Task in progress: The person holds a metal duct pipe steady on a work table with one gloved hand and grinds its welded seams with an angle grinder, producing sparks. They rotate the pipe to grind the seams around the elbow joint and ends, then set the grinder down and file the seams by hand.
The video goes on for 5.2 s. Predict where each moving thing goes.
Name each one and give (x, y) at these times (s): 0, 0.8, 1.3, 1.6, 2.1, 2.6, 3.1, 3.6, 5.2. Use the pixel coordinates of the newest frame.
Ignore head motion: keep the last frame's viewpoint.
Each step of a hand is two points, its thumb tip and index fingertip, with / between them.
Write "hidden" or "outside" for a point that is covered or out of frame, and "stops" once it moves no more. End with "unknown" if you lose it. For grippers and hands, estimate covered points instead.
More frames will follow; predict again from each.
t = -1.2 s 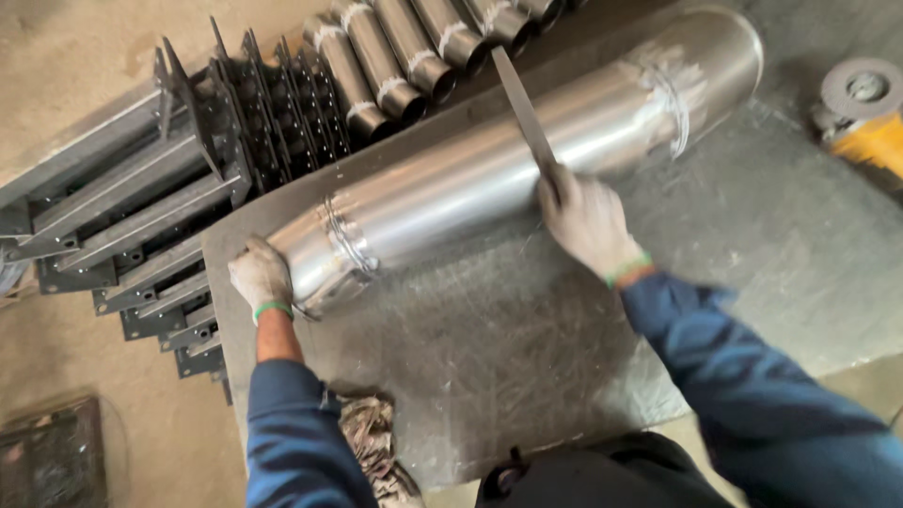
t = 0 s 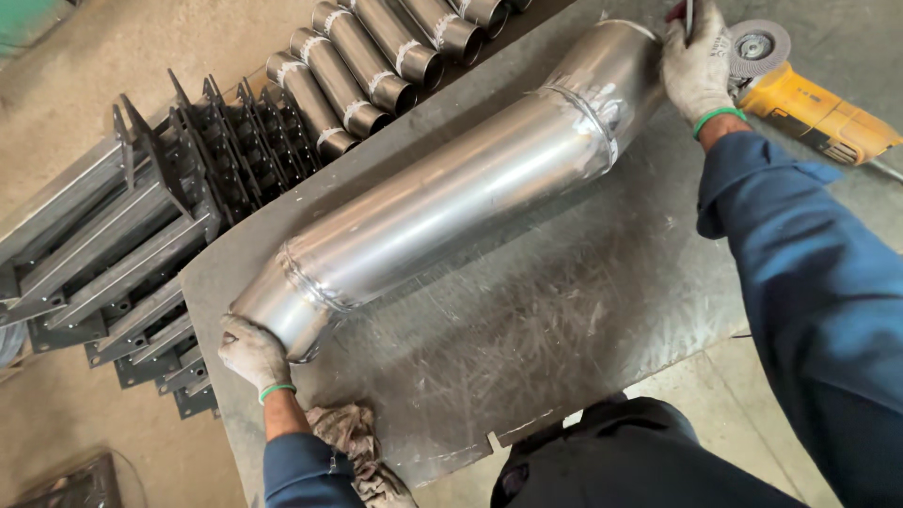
large welded metal duct pipe: (444, 195) (466, 235) (458, 228) (461, 232) (450, 217) (439, 220) (437, 212) (433, 198) (460, 246)
flat metal hand file: (689, 17) (646, 58) (580, 99) (535, 126) (453, 176) (448, 162) (484, 215) (494, 246) hidden
left hand: (226, 313)/(250, 324) (390, 263)/(368, 240) (567, 226)/(540, 178) (409, 267)/(381, 234) (371, 223)/(356, 208) (367, 220)/(354, 207) (365, 210)/(356, 203) (362, 193)/(359, 196) (236, 390)/(208, 383)
right hand: (671, 30)/(676, 19) (657, 78)/(669, 80) unknown

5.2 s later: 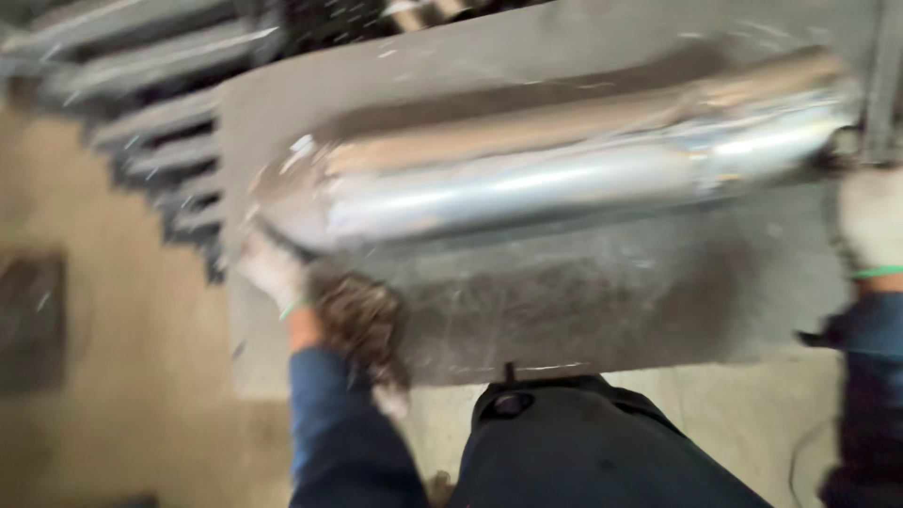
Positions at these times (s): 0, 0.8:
large welded metal duct pipe: (543, 172) (531, 149)
left hand: (265, 229)/(237, 210) (230, 200)/(241, 189)

